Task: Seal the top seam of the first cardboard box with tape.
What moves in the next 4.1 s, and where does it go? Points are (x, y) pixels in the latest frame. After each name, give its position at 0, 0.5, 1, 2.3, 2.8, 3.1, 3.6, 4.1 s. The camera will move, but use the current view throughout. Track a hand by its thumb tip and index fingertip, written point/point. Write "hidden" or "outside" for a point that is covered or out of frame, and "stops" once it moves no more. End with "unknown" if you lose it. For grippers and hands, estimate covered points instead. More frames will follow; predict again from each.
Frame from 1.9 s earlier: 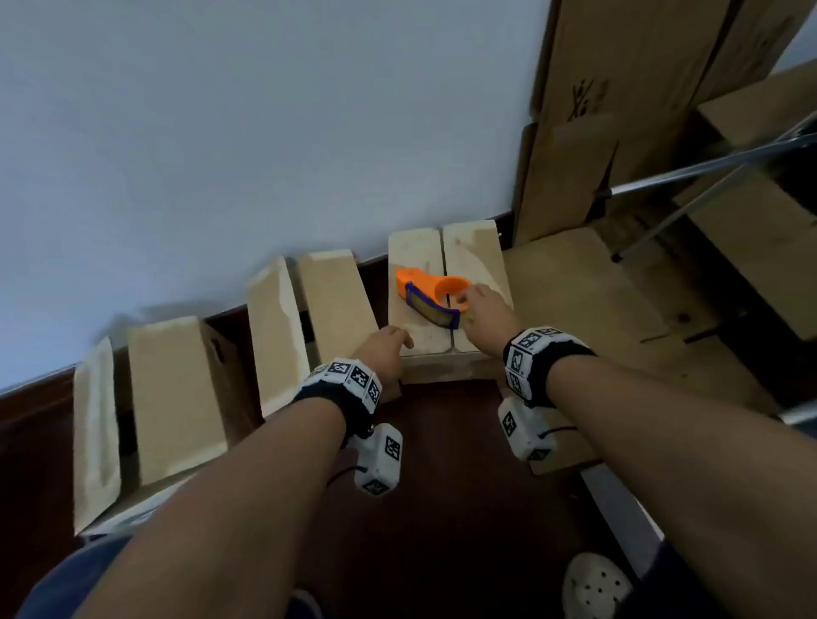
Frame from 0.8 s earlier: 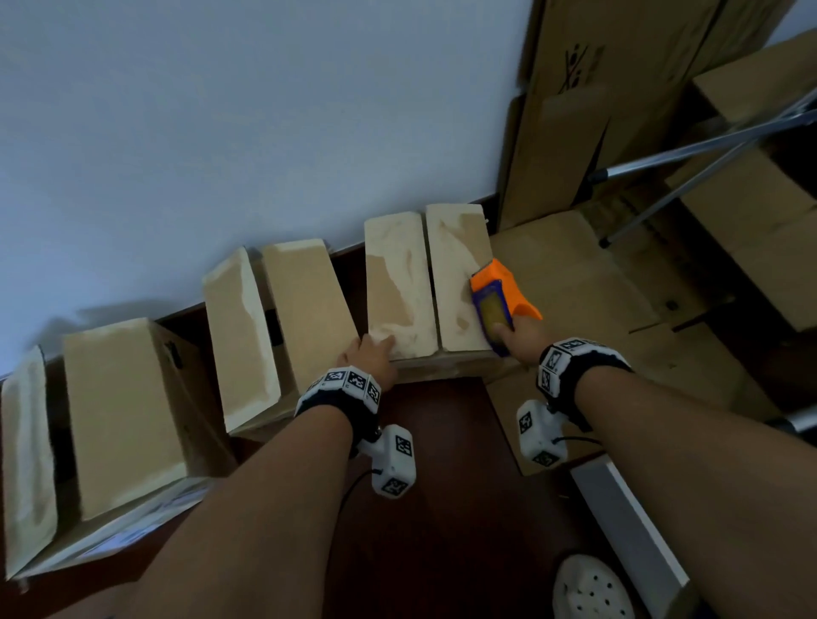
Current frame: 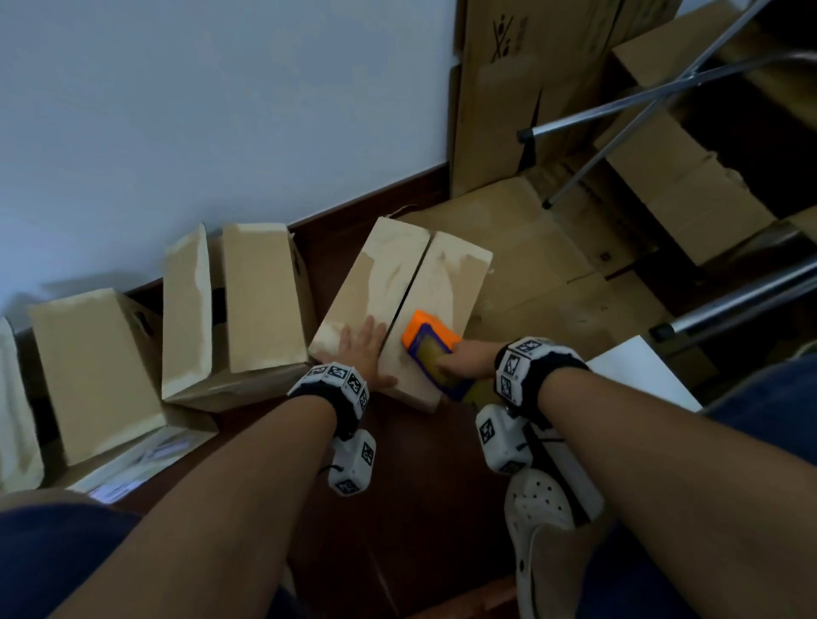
orange and blue tape dispenser: (435, 352) (464, 310) (469, 319) (429, 327) (399, 316) (406, 317) (443, 344) (401, 378)
closed cardboard box with peeled patches: (403, 310) (404, 315) (410, 370) (398, 401) (397, 396) (397, 400) (413, 434) (421, 435)
left hand: (396, 381)/(382, 324) (408, 397)/(418, 344) (334, 418)/(388, 401) (344, 473)/(371, 396) (341, 468)/(367, 395) (334, 468)/(365, 394) (333, 478)/(384, 405) (331, 467)/(385, 403)
right hand: (434, 357)/(445, 372) (450, 315)/(466, 337) (454, 342)/(475, 348) (421, 351)/(439, 343) (403, 337)/(414, 327) (407, 337)/(421, 319) (441, 370)/(458, 359) (390, 384)/(405, 384)

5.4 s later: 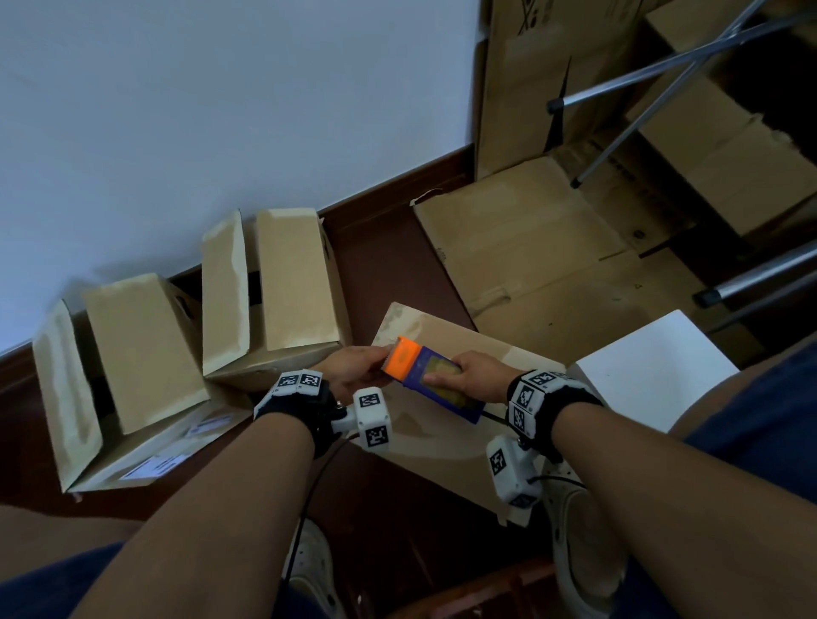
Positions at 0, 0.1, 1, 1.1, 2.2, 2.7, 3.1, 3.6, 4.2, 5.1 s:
left hand: (401, 347)/(405, 358) (403, 351)/(405, 362) (397, 347)/(398, 356) (397, 348)/(398, 356) (346, 344)/(350, 338) (347, 342)/(350, 338) (346, 343)/(347, 339) (351, 354)/(351, 347) (368, 363)/(367, 364) (358, 351)/(361, 383)
right hand: (421, 376)/(444, 389) (420, 377)/(444, 389) (415, 373)/(446, 385) (415, 372)/(446, 385) (413, 375)/(450, 389) (402, 373)/(438, 380) stops

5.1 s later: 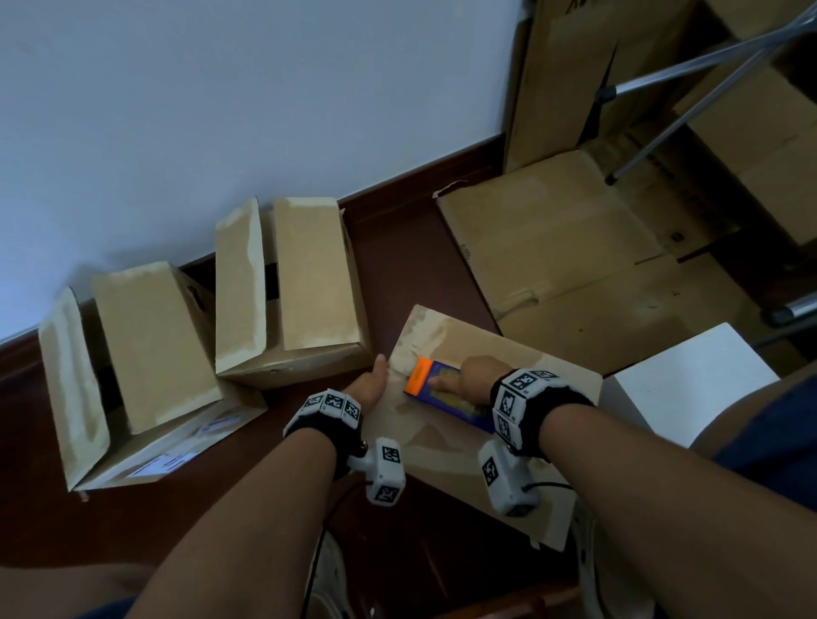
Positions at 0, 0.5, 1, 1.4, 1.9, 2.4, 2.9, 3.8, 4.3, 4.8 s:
orange and blue tape dispenser: (451, 391) (456, 387) (441, 240) stops
closed cardboard box with peeled patches: (475, 420) (475, 420) (485, 412) (474, 358) (448, 286) (442, 281) stops
left hand: (379, 352)/(379, 385) (346, 388)/(347, 419) (382, 357)/(385, 386) (416, 378)/(395, 360) (429, 353)/(412, 319) (432, 369)/(431, 313) (426, 360)/(452, 317) (433, 359)/(466, 315) (431, 357)/(469, 318) (427, 353)/(470, 320)
right hand: (429, 381)/(469, 394) (448, 350)/(468, 357) (569, 391)/(573, 386) (553, 421)/(553, 387) (527, 347)/(529, 304) (500, 337)/(529, 296) (499, 343)/(534, 295) (490, 336)/(529, 295) (499, 327)/(530, 295) (490, 247)/(479, 254)

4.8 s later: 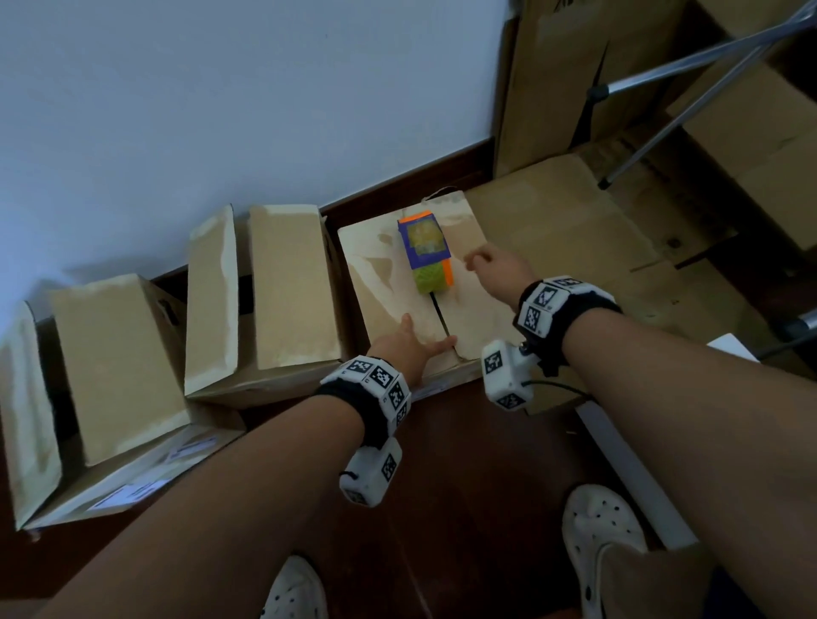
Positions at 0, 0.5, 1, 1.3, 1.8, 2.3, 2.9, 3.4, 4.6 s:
orange and blue tape dispenser: (425, 250) (421, 251) (420, 257) (424, 257) (428, 284) (441, 292) (454, 344) (484, 388) (499, 462)
left hand: (412, 370)/(459, 334) (409, 366)/(434, 329) (417, 365)/(418, 315) (416, 364)/(421, 314) (421, 360)/(432, 318) (426, 367)/(432, 324) (412, 370)/(437, 334) (415, 376)/(415, 317) (417, 380)/(416, 315)
right hand: (478, 256)/(466, 263) (430, 236)/(426, 252) (417, 242)/(422, 269) (422, 239)/(425, 272) (430, 267)/(430, 295) (448, 279)/(438, 301) (454, 323)/(455, 355) (472, 358)/(477, 383) (485, 417)/(484, 444)

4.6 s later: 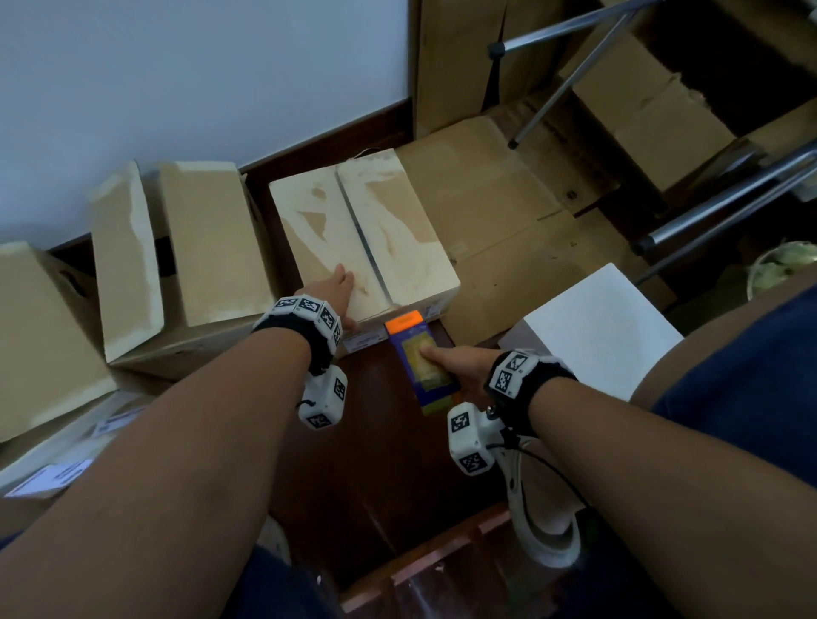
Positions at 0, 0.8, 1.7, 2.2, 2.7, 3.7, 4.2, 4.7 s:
orange and blue tape dispenser: (421, 361) (409, 342) (410, 355) stops
left hand: (353, 328)/(347, 268) (358, 322)/(351, 270) (317, 240)/(288, 217) (345, 250)/(313, 218) (369, 268)/(331, 219) (374, 272)/(337, 224) (346, 254)/(329, 218) (351, 244)/(361, 216)
right hand: (416, 349)/(418, 375) (427, 337)/(434, 336) (390, 233)/(411, 198) (373, 268)/(391, 219) (376, 274)/(392, 223) (382, 277)/(369, 237) stops

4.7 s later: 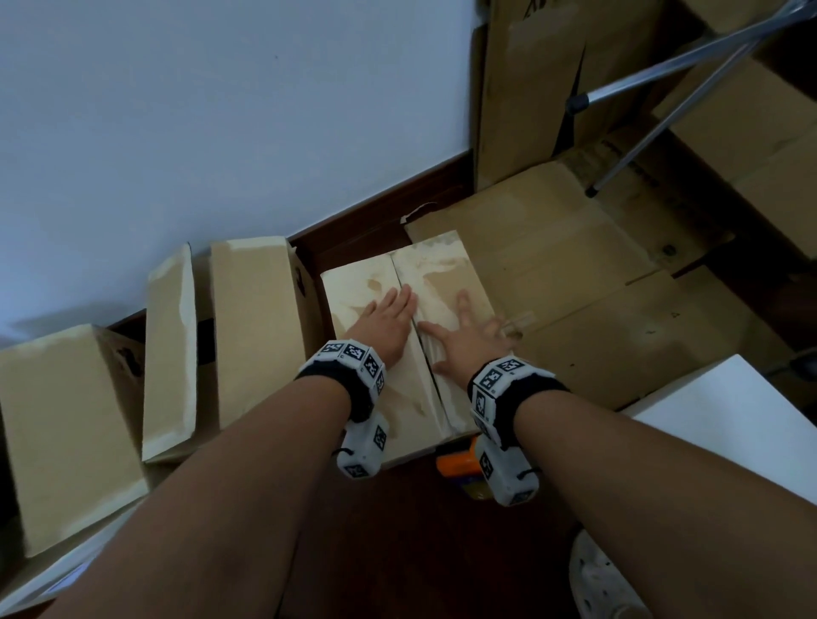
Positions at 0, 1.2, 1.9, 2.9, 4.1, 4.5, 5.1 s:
orange and blue tape dispenser: (465, 471) (465, 471) (474, 486) (486, 516) (478, 490) (480, 483) (569, 425)
left hand: (400, 325)/(413, 291) (417, 408)/(443, 373) (428, 447)/(454, 408) (426, 443)/(454, 407) (427, 441)/(455, 408) (429, 444)/(459, 412) (443, 426)/(449, 404)
right hand: (434, 366)/(419, 325) (544, 400)/(535, 421) (456, 494)/(476, 493) (469, 485)/(476, 548) (457, 466)/(471, 481) (461, 460)/(471, 468) (569, 413)/(582, 435)

